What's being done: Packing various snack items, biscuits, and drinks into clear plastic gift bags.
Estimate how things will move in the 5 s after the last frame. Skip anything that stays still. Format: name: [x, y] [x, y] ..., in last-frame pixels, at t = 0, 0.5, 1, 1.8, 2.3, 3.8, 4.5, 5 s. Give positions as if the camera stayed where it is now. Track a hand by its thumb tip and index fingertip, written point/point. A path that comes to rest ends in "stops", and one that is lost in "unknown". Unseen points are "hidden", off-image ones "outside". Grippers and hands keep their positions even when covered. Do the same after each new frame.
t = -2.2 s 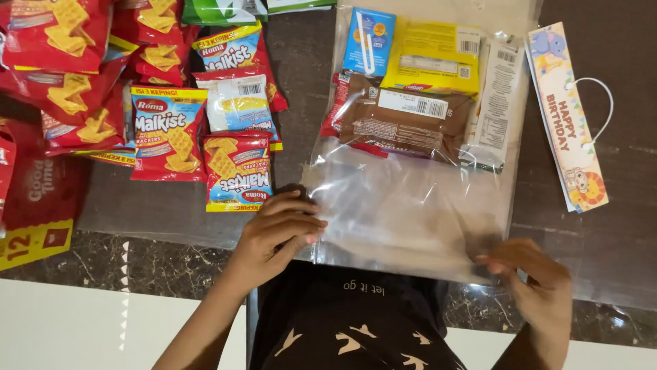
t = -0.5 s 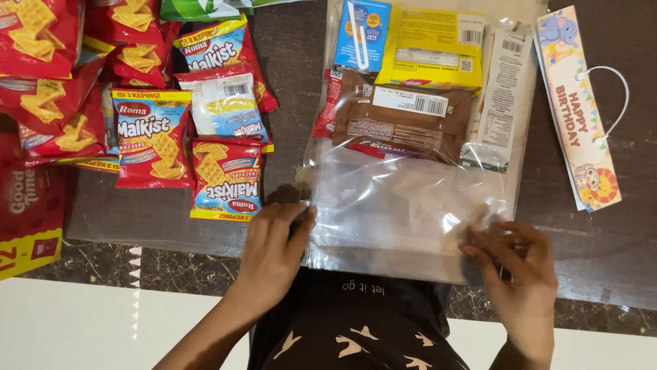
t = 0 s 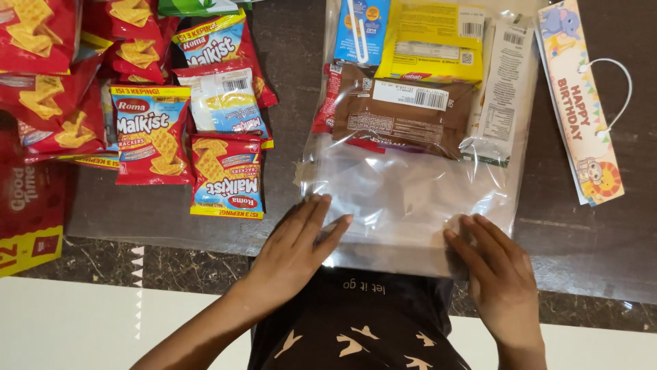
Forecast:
left hand: [316, 234]/[347, 217] [304, 218]/[332, 207] [310, 198]/[317, 187] [306, 184]/[304, 163] [305, 183]/[301, 161] [320, 185]/[307, 178] [320, 185]/[314, 186] [388, 217]/[412, 193]
right hand: [480, 252]/[450, 235] [478, 246]/[465, 230] [503, 230]/[519, 218] [516, 214]/[524, 211] [510, 212]/[504, 205] [494, 211]/[508, 209] [495, 215]/[500, 204] [495, 213]/[498, 202]

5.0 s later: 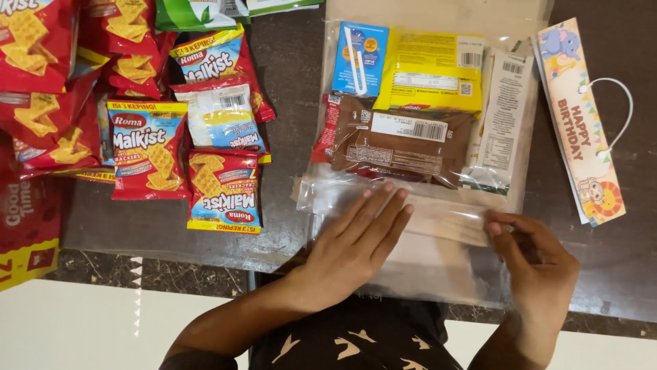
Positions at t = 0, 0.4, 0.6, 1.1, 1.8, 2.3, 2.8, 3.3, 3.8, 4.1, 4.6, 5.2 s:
clear plastic gift bag filled with snacks: [421, 132] [422, 132] [423, 131] [428, 130] [430, 129] [424, 128] [470, 103] outside outside outside outside outside
left hand: [384, 232]/[409, 208] [388, 227]/[405, 206] [386, 228]/[407, 208] [394, 219]/[409, 208] [324, 203]/[341, 186] [322, 192]/[335, 183] [333, 52]/[336, 35] outside outside outside outside outside
right hand: [493, 227]/[496, 216] [501, 228]/[496, 217] [497, 249]/[515, 216] [469, 234]/[440, 208] [480, 234]/[464, 221] [502, 218]/[499, 216] outside outside outside outside outside outside

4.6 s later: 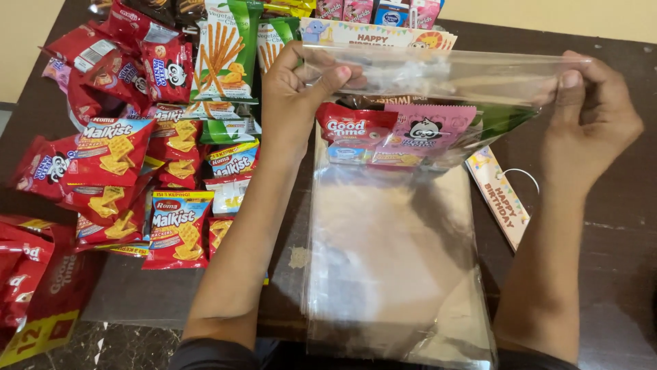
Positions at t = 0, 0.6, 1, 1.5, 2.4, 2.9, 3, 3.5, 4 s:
clear plastic gift bag filled with snacks: [429, 109] [435, 112] [433, 112] [431, 113] [416, 121] [417, 135] [417, 133] [426, 127] [428, 126]
left hand: [348, 71]/[330, 69] [353, 71]/[332, 71] [350, 70]/[331, 70] [350, 72]/[331, 71] [356, 77]/[333, 74] [371, 84]/[372, 79] [371, 83]/[372, 80] [355, 73]/[355, 64] [360, 74]/[361, 65]
right hand: [575, 69]/[571, 61] [597, 85]/[597, 59] [529, 185]/[551, 168] [514, 185]/[525, 171] [388, 70]/[397, 61] [394, 92]/[395, 86] [402, 96]/[402, 89] [521, 81]/[533, 71] [555, 90]/[553, 81]

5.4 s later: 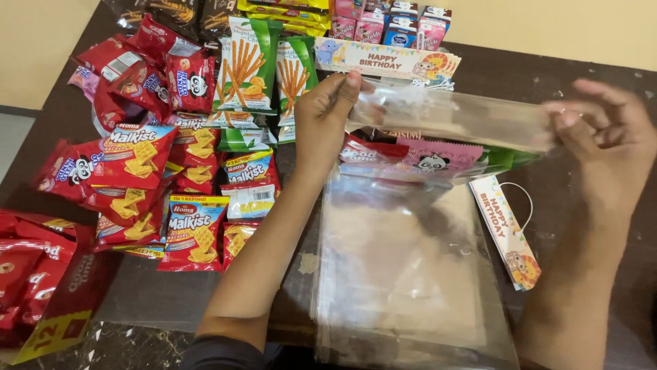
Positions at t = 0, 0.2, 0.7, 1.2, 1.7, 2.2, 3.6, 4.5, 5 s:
Happy Birthday header card with white loop handle: [501, 223] [501, 223] [524, 218] [518, 43] [389, 59] [321, 43] [407, 79] [426, 80] [443, 79]
right hand: [556, 112]/[580, 86] [581, 131]/[583, 134] [531, 236]/[540, 236] [619, 76]/[611, 69] [487, 45]/[488, 47] [428, 44]/[422, 47] [515, 122]/[478, 72] [526, 130]/[538, 79] [540, 114]/[582, 87]

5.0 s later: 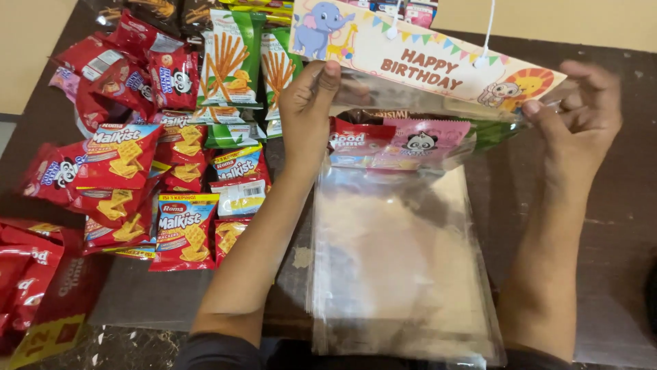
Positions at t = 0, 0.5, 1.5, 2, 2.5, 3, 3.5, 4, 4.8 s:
Happy Birthday header card with white loop handle: [421, 62] [435, 64] [441, 67] [439, 71] [443, 75] [442, 77] [445, 78] [443, 79] [449, 87]
left hand: [335, 65]/[348, 89] [336, 67]/[354, 85] [314, 65]/[311, 53] [305, 70]/[311, 56] [307, 63]/[308, 63] [306, 64]/[309, 63] [307, 67]/[309, 68] [307, 70]/[309, 67] [316, 71]/[312, 73]
right hand: [527, 98]/[568, 70] [538, 97]/[574, 71] [552, 96]/[583, 64] [553, 99]/[585, 66] [559, 98]/[584, 65] [558, 100]/[577, 68] [566, 102]/[577, 69] [530, 100]/[564, 71] [540, 108]/[568, 81]

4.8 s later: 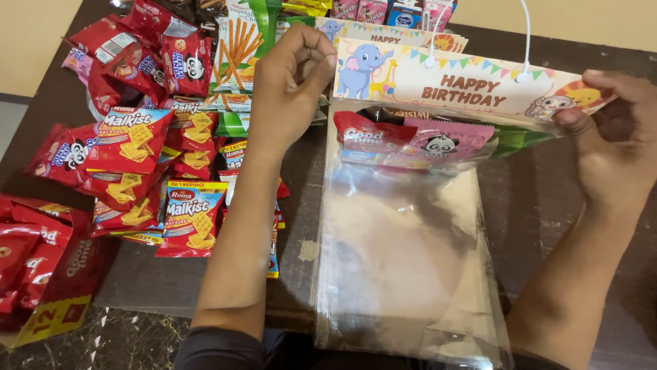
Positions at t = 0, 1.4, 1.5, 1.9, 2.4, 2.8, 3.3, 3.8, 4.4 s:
Happy Birthday header card with white loop handle: [470, 82] [475, 81] [477, 80] [477, 85] [472, 78] [468, 75] [469, 83] [470, 93] [468, 96]
left hand: [333, 60]/[330, 62] [365, 74]/[357, 63] [365, 74]/[348, 73] [364, 76]/[349, 73] [365, 70]/[360, 46] [365, 69]/[353, 44] [379, 74]/[362, 52] [382, 77]/[360, 71] [382, 78]/[362, 74]
right hand: [564, 109]/[596, 81] [566, 98]/[602, 102] [569, 99]/[601, 97] [604, 91]/[591, 103] [575, 89]/[576, 92] [573, 88]/[575, 89] [571, 89]/[581, 98] [562, 97]/[580, 104] [462, 73]/[468, 38]

